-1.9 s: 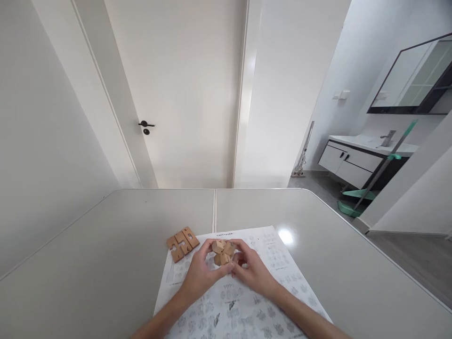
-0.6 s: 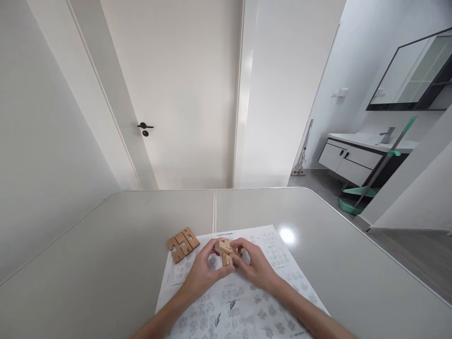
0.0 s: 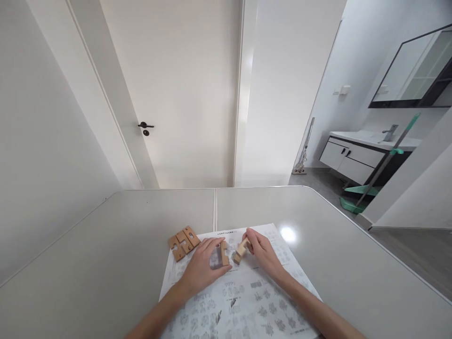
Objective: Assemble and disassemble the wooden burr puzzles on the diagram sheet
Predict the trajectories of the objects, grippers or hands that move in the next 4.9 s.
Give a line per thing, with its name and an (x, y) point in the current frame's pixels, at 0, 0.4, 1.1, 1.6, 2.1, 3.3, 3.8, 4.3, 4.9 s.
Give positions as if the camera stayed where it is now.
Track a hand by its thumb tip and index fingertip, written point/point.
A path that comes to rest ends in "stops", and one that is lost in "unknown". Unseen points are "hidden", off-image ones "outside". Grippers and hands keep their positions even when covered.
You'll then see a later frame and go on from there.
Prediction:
flat brown notched puzzle piece: (177, 248) (177, 248) (177, 248) (177, 248) (177, 248) hidden (170, 252) stops
flat brown notched puzzle piece with dark mark: (184, 242) (184, 242) (184, 242) (184, 242) hidden hidden (178, 246) stops
flat brown slotted puzzle piece: (192, 236) (192, 236) (192, 236) (192, 236) hidden hidden (186, 241) (185, 244) (186, 246)
small light wooden burr piece: (224, 253) (224, 255) (218, 260) (218, 260) (204, 231) (195, 246) stops
small light wooden burr piece: (238, 256) (239, 254) (225, 258) (225, 258) (208, 230) (200, 244) stops
small light wooden burr piece: (242, 247) (246, 252) (232, 257) (231, 256) (213, 228) (206, 242) stops
left hand: (231, 266)/(227, 240) (229, 267)/(229, 243) (233, 275)/(226, 238) (231, 271)/(227, 242) (216, 236)/(209, 219) (206, 248)/(209, 237) (185, 262)/(185, 231) (186, 255)/(184, 231) (187, 257)/(185, 233)
right hand: (248, 230)/(245, 246) (243, 237)/(246, 246) (237, 249)/(228, 246) (238, 252)/(229, 242) (238, 248)/(235, 236) (237, 250)/(232, 243) stops

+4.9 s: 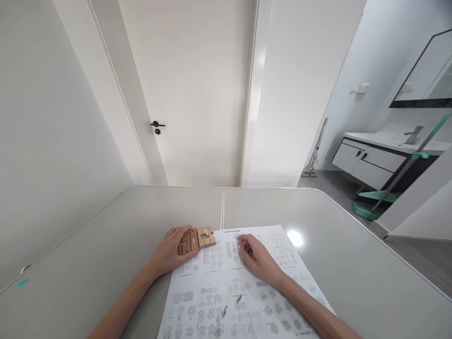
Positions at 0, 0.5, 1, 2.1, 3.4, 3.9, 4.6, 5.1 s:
flat brown notched puzzle piece: (180, 247) (180, 247) (181, 246) (180, 245) (180, 246) (179, 245) (177, 242) (192, 248)
flat brown notched puzzle piece with dark mark: (186, 243) (186, 243) (186, 243) (186, 243) (186, 243) (186, 242) (183, 238) (199, 244)
flat brown slotted puzzle piece: (194, 240) (194, 240) (194, 240) (194, 239) (194, 239) (194, 239) (190, 234) (207, 240)
left hand: (195, 250)/(193, 228) (195, 251)/(194, 229) (195, 250)/(193, 228) (195, 249)/(194, 229) (193, 255)/(194, 230) (194, 250)/(193, 228) (190, 244)/(190, 225) (206, 253)/(208, 228)

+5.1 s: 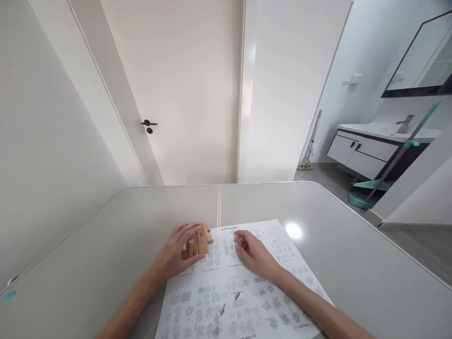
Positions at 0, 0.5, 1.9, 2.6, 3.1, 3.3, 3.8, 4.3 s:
flat brown notched puzzle piece: (186, 250) (231, 269) (226, 261) (226, 260) (226, 260) (225, 257) stops
flat brown notched puzzle piece with dark mark: (194, 245) (239, 265) (236, 261) stops
flat brown slotted puzzle piece: (202, 240) (247, 263) (246, 260) (246, 259) (246, 259) (246, 259) (247, 257) (245, 246)
left hand: (202, 253)/(203, 227) (252, 285)/(253, 247) (235, 284)/(238, 243) (233, 268)/(232, 235) (231, 284)/(235, 241) (229, 278)/(234, 240) stops
right hand: (239, 247)/(235, 238) (245, 233)/(243, 230) (251, 229)/(250, 217) (251, 230)/(248, 220) (244, 236)/(243, 237) (243, 246)/(243, 245) (243, 251)/(241, 245) (244, 249)/(242, 242)

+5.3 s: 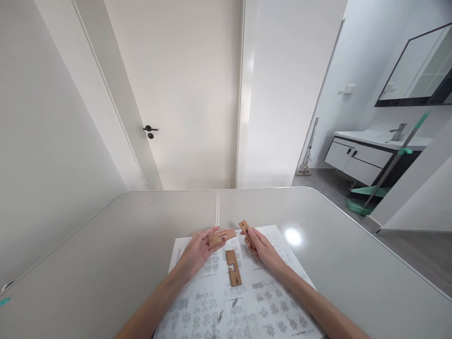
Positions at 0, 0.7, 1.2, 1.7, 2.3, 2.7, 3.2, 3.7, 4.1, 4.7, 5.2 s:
flat brown notched puzzle piece: (221, 236) (232, 256) (231, 243) (228, 241) (225, 238) (226, 243) (230, 240) stops
flat brown notched puzzle piece with dark mark: (234, 267) (234, 267) (234, 267) (234, 267) (234, 267) (232, 270) (241, 258) (239, 252) (240, 246) (233, 246) (233, 246)
flat brown slotted puzzle piece: (246, 233) (248, 233) (249, 234) (244, 237) (245, 240) (236, 257) (240, 249) (246, 234) (249, 235) (244, 240) (244, 243)
left hand: (208, 229)/(220, 228) (230, 244)/(236, 250) (225, 241)/(229, 244) (225, 241)/(227, 246) (224, 243)/(227, 240) (218, 252)/(232, 242) (226, 255)/(230, 247) (228, 244)/(227, 260) (231, 246)/(229, 255) (232, 248)/(229, 256) (232, 248)/(226, 258)
right hand: (250, 229)/(243, 239) (249, 230)/(243, 239) (252, 228)/(247, 238) (242, 243)/(236, 226) (240, 244)/(237, 241) (228, 272)/(243, 269) (245, 263)/(250, 258) (244, 236)/(251, 255) (252, 228)/(239, 239) (246, 235)/(234, 238) (246, 234)/(231, 234)

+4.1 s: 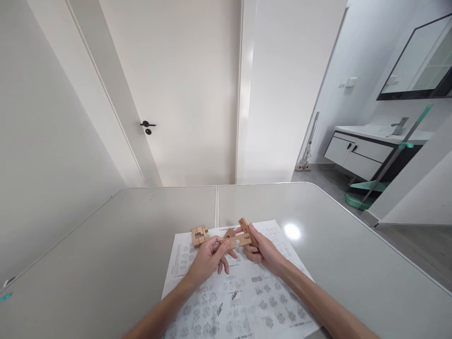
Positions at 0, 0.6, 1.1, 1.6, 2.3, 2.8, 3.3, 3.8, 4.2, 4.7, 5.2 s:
flat brown notched puzzle piece with dark mark: (237, 241) (231, 241) (231, 241) (230, 243) (233, 234) stops
flat brown slotted puzzle piece: (246, 230) (242, 235) (242, 238) (242, 238) (229, 240) stops
right hand: (250, 223)/(237, 234) (244, 230)/(232, 233) (244, 230)/(229, 230) (242, 234)/(228, 235) (236, 240)/(234, 253) (236, 241)/(231, 251) (236, 242)/(231, 252) (237, 240)/(234, 252) (238, 240)/(236, 249) (238, 240)/(237, 252) (236, 243)/(234, 255)

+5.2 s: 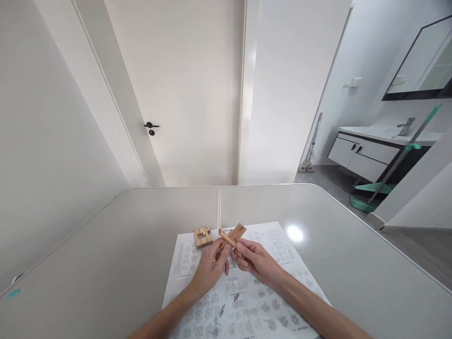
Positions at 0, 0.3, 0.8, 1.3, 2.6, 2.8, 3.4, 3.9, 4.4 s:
flat brown notched puzzle piece: hidden hidden (229, 241) (239, 242) (243, 240) (243, 239) (240, 240) (233, 248) (234, 250)
flat brown notched puzzle piece with dark mark: (235, 235) (226, 228) (217, 223) (223, 225) (228, 231) (227, 229) (230, 233) (234, 242) (236, 244)
flat brown slotted puzzle piece: (229, 240) (224, 234) (216, 227) (222, 231) (225, 237) (225, 237) (224, 239) (238, 254) (240, 257)
left hand: (231, 245)/(232, 253) (224, 237)/(227, 244) (218, 231)/(221, 237) (222, 234)/(225, 242) (232, 243)/(236, 245) (231, 242)/(236, 246) (233, 244)/(239, 252) (238, 256)/(244, 267) (242, 259)/(246, 269)
right hand: (239, 244)/(236, 255) (243, 234)/(232, 235) (230, 264)/(226, 249) (242, 246)/(239, 242) (245, 235)/(239, 230) (245, 235)/(241, 231) (245, 235)/(246, 248) (240, 239)/(239, 246) (243, 238)/(239, 244)

